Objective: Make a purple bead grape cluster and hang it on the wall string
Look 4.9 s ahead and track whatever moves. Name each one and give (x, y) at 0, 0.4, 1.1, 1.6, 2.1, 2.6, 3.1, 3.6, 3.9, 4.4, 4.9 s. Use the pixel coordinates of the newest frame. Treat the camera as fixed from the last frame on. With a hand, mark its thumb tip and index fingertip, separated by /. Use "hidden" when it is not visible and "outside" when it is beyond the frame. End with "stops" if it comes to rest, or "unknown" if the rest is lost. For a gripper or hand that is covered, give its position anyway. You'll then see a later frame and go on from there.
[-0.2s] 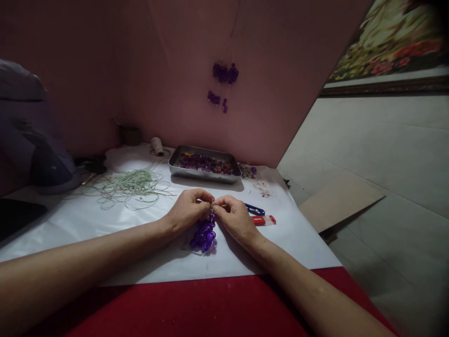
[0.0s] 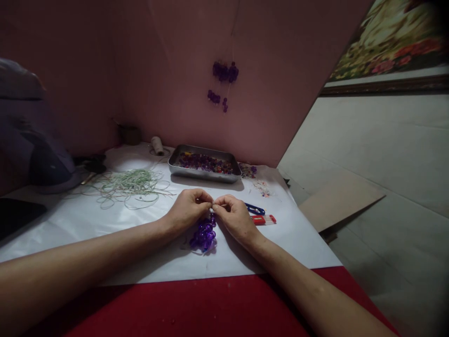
left hand: (214, 206)/(213, 205) (212, 206)/(213, 204) (211, 208)/(214, 203) (208, 208)/(213, 204) (210, 209)/(214, 204) (205, 208)/(210, 205) (208, 207)/(213, 206) (215, 203)/(213, 204) stops

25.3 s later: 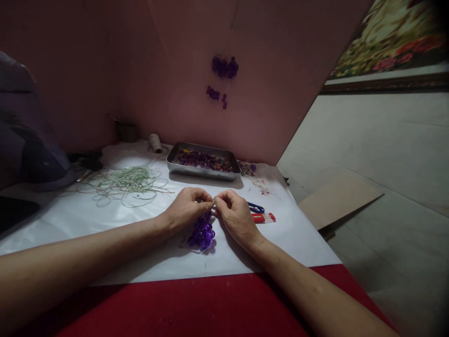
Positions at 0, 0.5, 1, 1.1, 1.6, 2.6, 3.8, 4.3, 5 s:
left hand: (215, 205)/(213, 207) (215, 203)/(213, 207) (213, 200)/(210, 204) (212, 201)/(209, 204) (213, 200)/(209, 204) (212, 200)/(209, 204) stops

